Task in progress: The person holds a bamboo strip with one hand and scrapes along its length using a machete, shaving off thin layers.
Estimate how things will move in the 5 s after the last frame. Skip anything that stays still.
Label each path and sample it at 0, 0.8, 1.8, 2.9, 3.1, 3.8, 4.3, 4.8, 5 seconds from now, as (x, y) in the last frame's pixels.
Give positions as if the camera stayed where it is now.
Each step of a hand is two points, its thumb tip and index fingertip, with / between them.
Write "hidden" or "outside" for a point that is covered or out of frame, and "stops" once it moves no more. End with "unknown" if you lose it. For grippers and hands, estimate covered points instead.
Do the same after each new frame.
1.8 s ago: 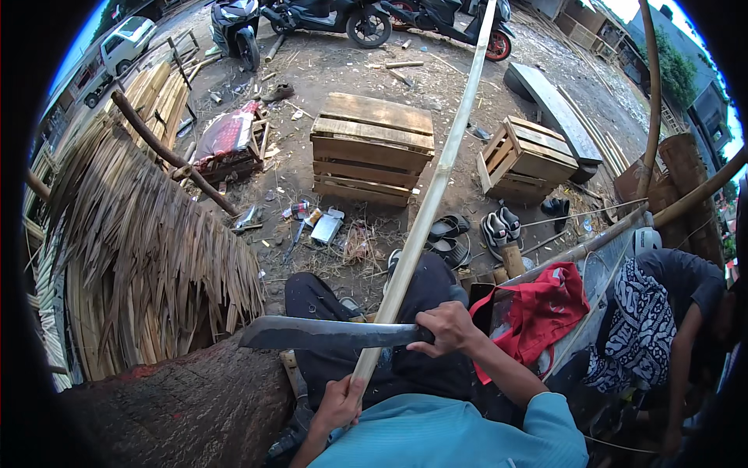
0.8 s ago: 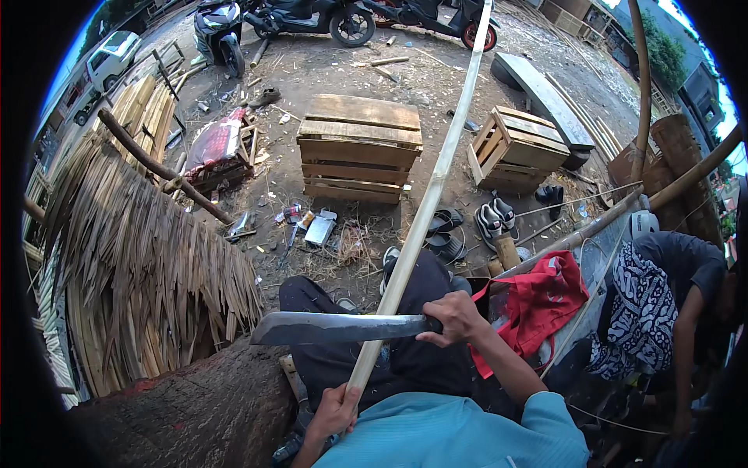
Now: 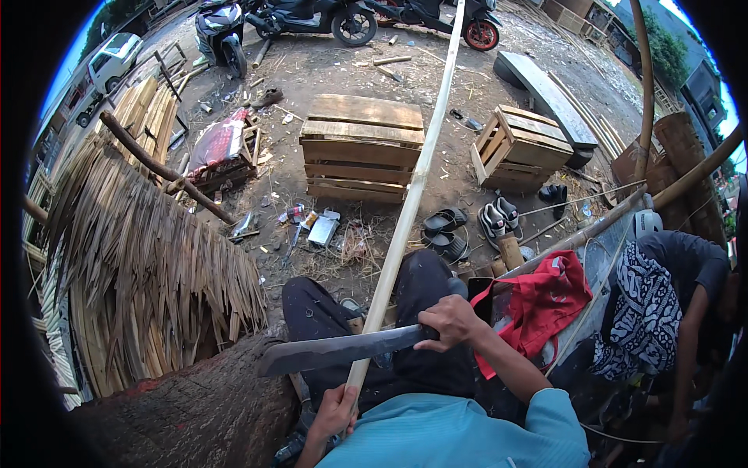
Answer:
long pale bamboo strip: (413, 201) (428, 200) (404, 210) (411, 206) (410, 205) (407, 207) (403, 209) (409, 206) (403, 214)
machete with dark handle: (353, 347) (363, 293) (347, 361) (426, 182) (387, 235) (377, 253) (439, 188) (371, 305) (410, 210)
left hand: (353, 382)/(359, 399) (353, 379)/(356, 396) (349, 380)/(354, 400) (342, 387)/(345, 408) (342, 385)/(347, 406) (339, 384)/(345, 404) stops
right hand: (417, 340)/(432, 318) (418, 319)/(435, 306) (412, 357)/(429, 335) (443, 243)/(454, 243) (433, 278)/(446, 270) (431, 283)/(441, 272) (449, 240)/(452, 249) (427, 300)/(442, 285) (437, 263)/(446, 261)

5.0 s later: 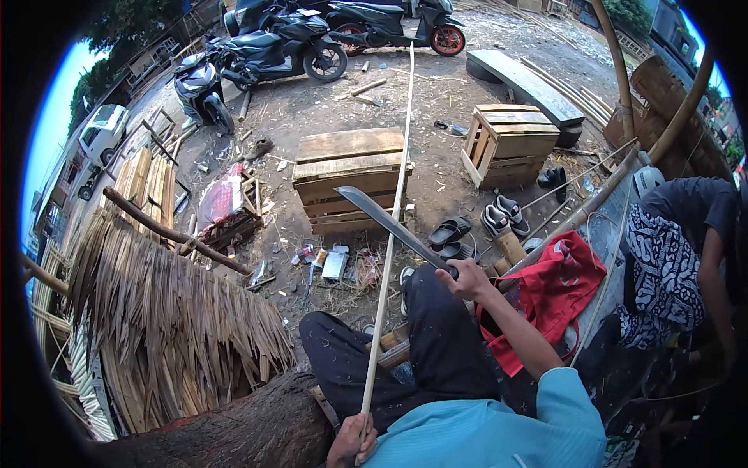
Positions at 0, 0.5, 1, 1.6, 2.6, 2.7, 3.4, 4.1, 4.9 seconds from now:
long pale bamboo strip: (392, 236) (393, 236) (394, 235) (395, 240) (404, 236) (404, 236) (379, 253) (370, 265) (369, 260)
machete with dark handle: (400, 230) (376, 300) (372, 353) (370, 300) (417, 210) (427, 200) (405, 272) (393, 310) (392, 305)
right hand: (435, 275)/(446, 271) (429, 306)/(442, 287) (430, 336)/(441, 316) (427, 316)/(439, 302) (445, 258)/(457, 258) (449, 251)/(459, 254) (443, 316)/(452, 329) (430, 340)/(444, 336) (422, 337)/(436, 333)

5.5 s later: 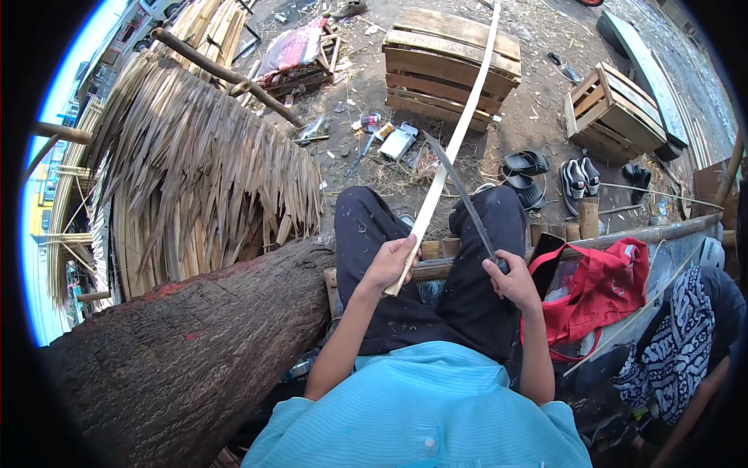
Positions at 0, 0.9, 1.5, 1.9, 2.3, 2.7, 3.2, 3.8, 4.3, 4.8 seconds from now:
long pale bamboo strip: (453, 147) (458, 139) (461, 144) (444, 174) (444, 180) (446, 178) (441, 149) (452, 144) (454, 144) (461, 150)
machete with dark handle: (466, 199) (469, 202) (409, 248) (413, 230) (404, 254) (390, 272) (374, 286) (417, 169) (398, 217) (381, 273)
left hand: (414, 233)/(419, 252) (415, 226)/(420, 244) (421, 253)/(428, 262) (397, 284)/(407, 292) (410, 303)/(410, 301) (416, 309)/(414, 304) (403, 320)/(399, 310) (400, 328)/(398, 315) (394, 326)/(389, 314) (393, 325)/(385, 318)
right hand: (484, 258)/(487, 266) (482, 249)/(482, 253) (441, 291)/(461, 280) (454, 273)/(475, 266) (456, 289)/(472, 277) (448, 307)/(462, 296) (445, 306)/(465, 286) (466, 258)/(491, 246) (458, 272)/(480, 258) (452, 292)/(475, 274)

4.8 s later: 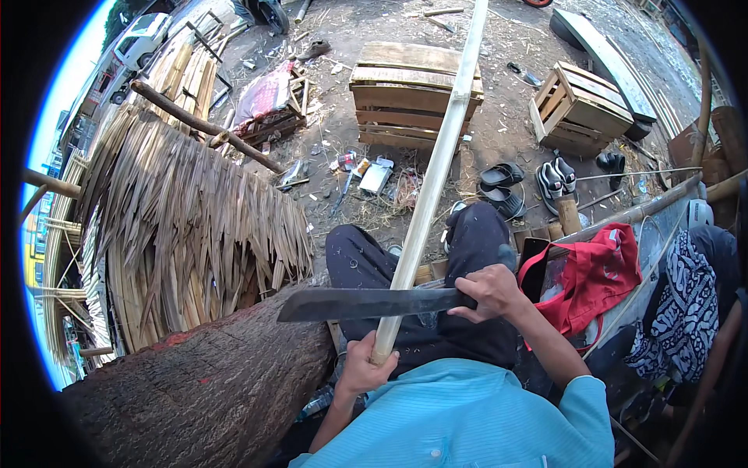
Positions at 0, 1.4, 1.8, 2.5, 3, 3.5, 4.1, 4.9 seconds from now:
long pale bamboo strip: (436, 175) (458, 161) (452, 156) (456, 143) (455, 141) (464, 138) (465, 138) (474, 130)
machete with dark handle: (379, 302) (386, 269) (425, 183) (421, 192) (435, 160) (446, 150) (482, 128) (463, 135)
left hand: (397, 349)/(388, 343) (402, 357)/(398, 347) (396, 354)/(388, 344) (396, 354)/(387, 344) (393, 359)/(386, 347) (394, 358)/(388, 348) (392, 361)/(385, 350) (387, 369)/(382, 362)
right hand: (448, 309)/(467, 288) (462, 289)/(479, 269) (470, 260)/(486, 247) (462, 270)/(472, 260) (469, 246)/(484, 234) (483, 226)/(496, 214) (502, 204)/(512, 198) (504, 206)/(515, 199)

